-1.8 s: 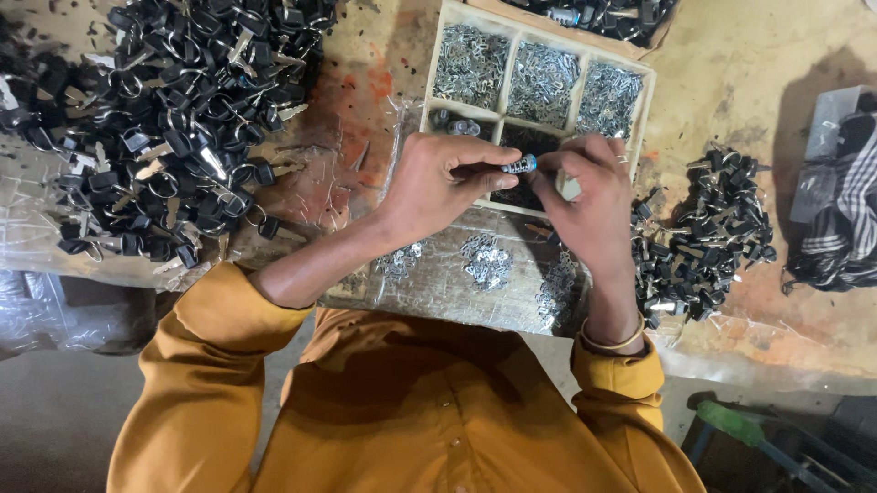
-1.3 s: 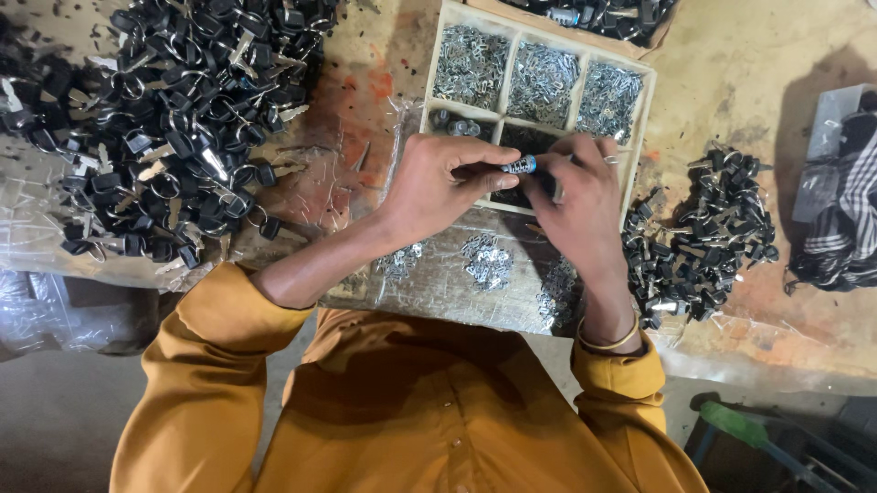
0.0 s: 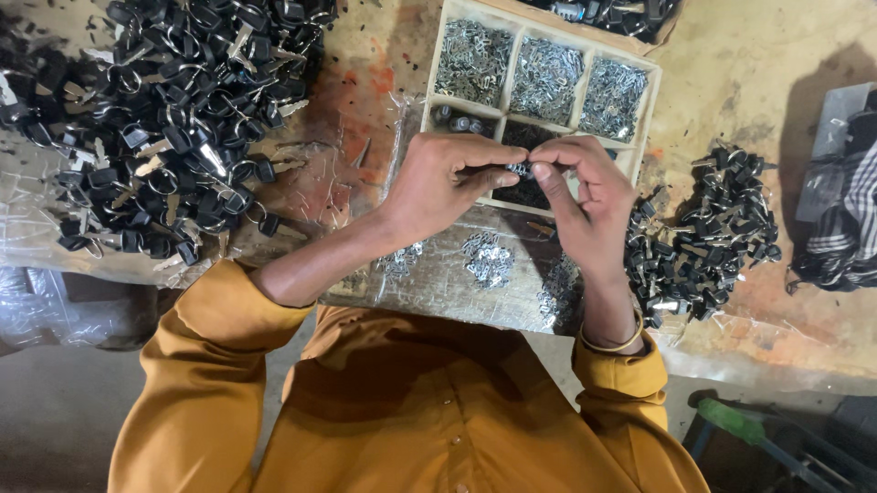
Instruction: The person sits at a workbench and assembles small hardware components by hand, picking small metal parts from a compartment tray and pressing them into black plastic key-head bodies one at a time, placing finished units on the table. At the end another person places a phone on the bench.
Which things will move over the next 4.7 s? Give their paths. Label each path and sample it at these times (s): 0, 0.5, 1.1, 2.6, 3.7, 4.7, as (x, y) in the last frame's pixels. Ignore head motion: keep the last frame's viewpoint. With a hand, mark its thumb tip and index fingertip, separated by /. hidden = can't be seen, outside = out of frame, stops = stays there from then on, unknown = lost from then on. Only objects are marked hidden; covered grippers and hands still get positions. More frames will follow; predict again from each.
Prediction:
metal lock cylinder with blue end: (518, 168) (516, 165) (523, 166) (520, 170) (525, 183) (385, 306)
left hand: (512, 179)/(521, 152) (501, 172)/(509, 156) (508, 172)/(510, 157) (509, 177)/(510, 161) (506, 188)/(506, 177) (378, 321)/(371, 297)
right hand: (536, 168)/(536, 154) (531, 172)/(527, 156) (542, 161)/(553, 162) (538, 169)/(533, 154) (552, 250)/(562, 241) (425, 341)/(441, 304)

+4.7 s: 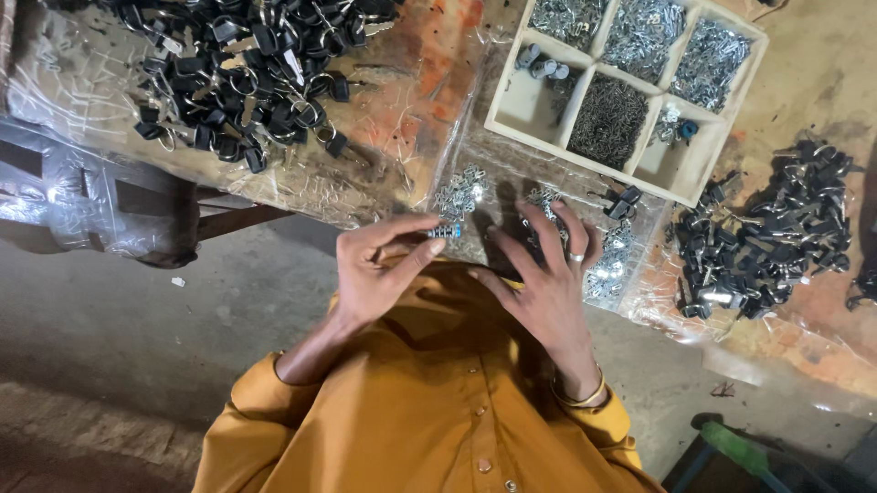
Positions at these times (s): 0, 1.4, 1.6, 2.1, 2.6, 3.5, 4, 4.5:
metal lock cylinder with blue end: (445, 230) (512, 277) (512, 278) (508, 272) (502, 267) stops
left hand: (436, 244)/(433, 219) (501, 290)/(500, 272) (500, 291)/(500, 274) (495, 286)/(496, 267) (491, 280)/(490, 263) stops
right hand: (476, 276)/(499, 241) (582, 276)/(602, 258) (553, 289)/(584, 266) (551, 301)/(553, 295) (542, 313)/(546, 303) (457, 253)/(456, 260) (479, 271)/(484, 261) (508, 330)/(503, 324)

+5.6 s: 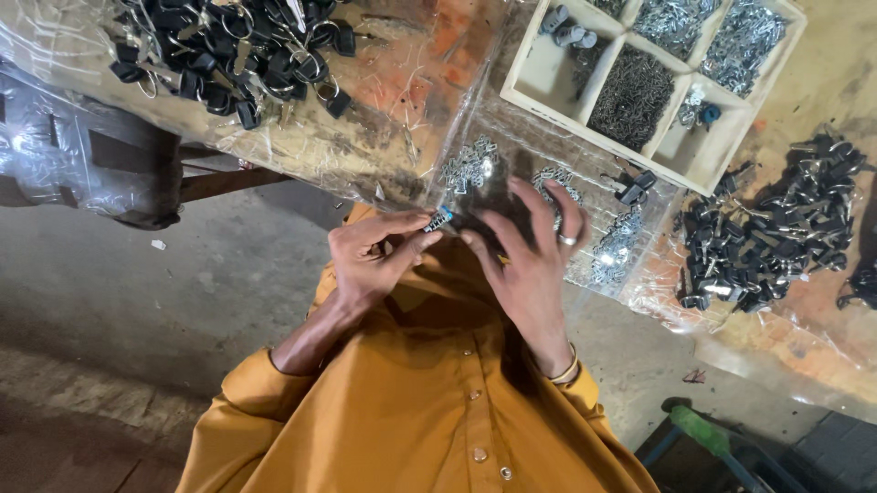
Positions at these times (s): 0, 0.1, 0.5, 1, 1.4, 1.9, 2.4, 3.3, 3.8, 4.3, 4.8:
metal lock cylinder with blue end: (438, 220) (443, 222) (472, 233) (492, 238) (487, 234) (459, 219) (479, 232) (471, 231) (440, 213) (508, 243) (516, 246)
left hand: (428, 236)/(424, 217) (433, 239)/(429, 220) (459, 248)/(459, 229) (479, 251)/(479, 232) (473, 249)/(476, 234) (450, 234)/(444, 215) (470, 245)/(465, 225) (457, 245)/(456, 230) (429, 228)/(420, 210) (495, 257)/(493, 236) (494, 258)/(500, 242)
right hand: (464, 237)/(482, 214) (472, 240)/(498, 216) (503, 257)/(506, 248) (505, 251)/(511, 234) (495, 249)/(500, 238) (479, 254)/(483, 249) (486, 246)/(497, 240) (480, 243)/(491, 237) (463, 234)/(479, 213) (535, 247)/(546, 241) (520, 258)/(538, 245)

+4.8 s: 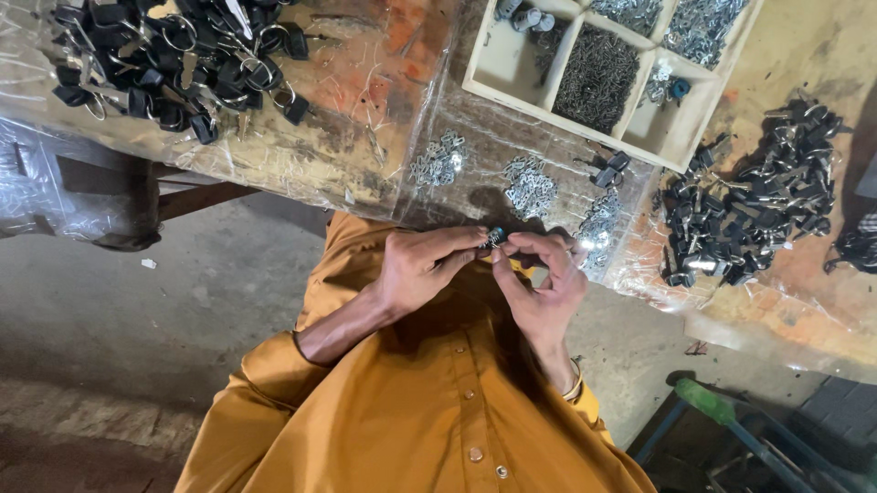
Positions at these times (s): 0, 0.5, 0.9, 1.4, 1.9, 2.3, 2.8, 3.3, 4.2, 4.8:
metal lock cylinder with blue end: (495, 238) (498, 250) (483, 240) (483, 237) (482, 235) (485, 235) (499, 274) (501, 253) (507, 262) (500, 249)
black-headed keys on a ring: (608, 168) (608, 168) (608, 168) (608, 168) (608, 168) (608, 168) (608, 168) (623, 181) (533, 272) (543, 259)
left hand: (473, 252)/(478, 236) (465, 265)/(482, 256) (471, 255)/(468, 236) (472, 250)/(469, 229) (472, 248)/(468, 227) (468, 249)/(469, 234) (481, 279)/(501, 268) (490, 259)/(498, 240) (502, 262)/(456, 258) (487, 245)/(438, 244)
right hand: (499, 250)/(515, 236) (502, 271)/(507, 265) (502, 253)/(513, 227) (508, 258)/(517, 251) (504, 247)/(511, 244) (490, 254)/(512, 241) (491, 292)/(514, 274) (604, 195)/(632, 182) (524, 273)/(548, 272) (548, 262)/(556, 252)

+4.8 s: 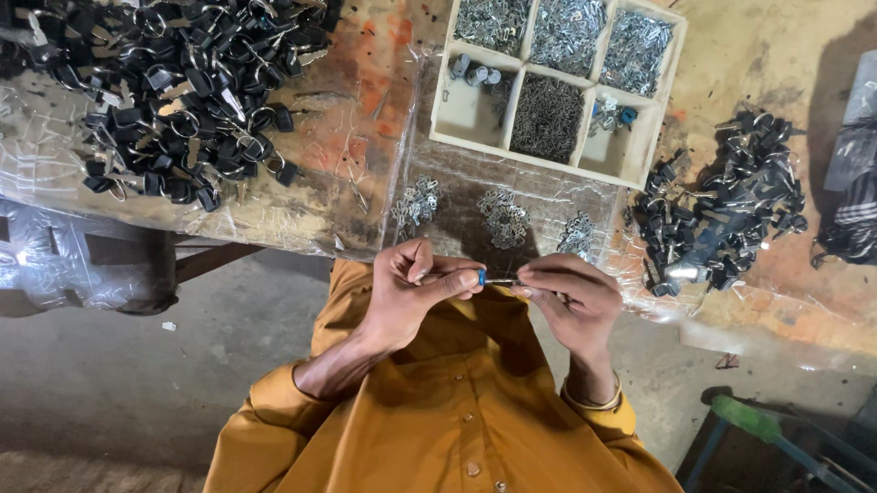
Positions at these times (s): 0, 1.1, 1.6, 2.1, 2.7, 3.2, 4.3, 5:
metal lock cylinder with blue end: hidden hidden hidden hidden (519, 72) (536, 89) (543, 83) (537, 95)
black-headed keys on a ring: hidden hidden hidden hidden (711, 201) hidden (568, 164) (568, 164)
left hand: (462, 274)/(418, 277) (481, 316)/(460, 303) (463, 235)/(461, 219) (474, 105)/(485, 72) (524, 79)/(522, 69) (538, 107)/(539, 77) (536, 100)/(540, 68) (535, 109)/(533, 84)

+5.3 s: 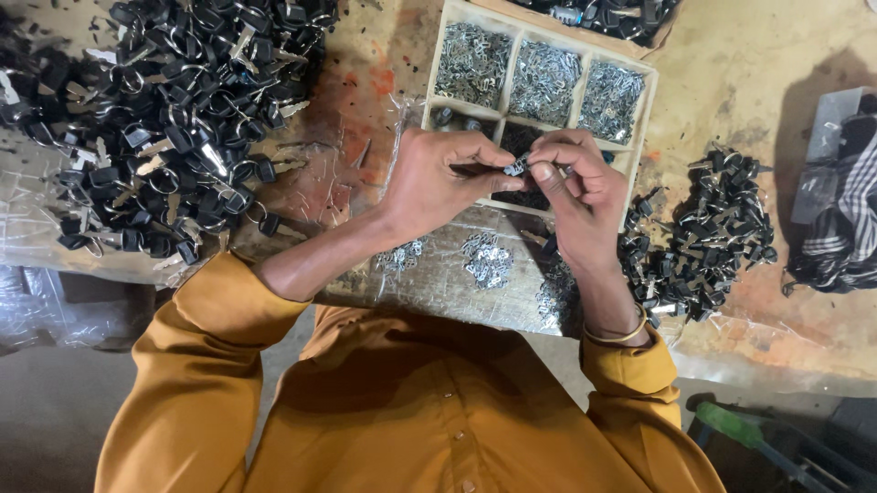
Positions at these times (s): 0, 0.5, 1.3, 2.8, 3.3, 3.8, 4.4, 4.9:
right hand: (534, 169)/(533, 157) (527, 174)/(533, 159) (522, 176)/(521, 165) (548, 162)/(562, 155) (529, 172)/(528, 166) (529, 182)/(526, 166) (532, 179)/(529, 165) (530, 175)/(522, 156)

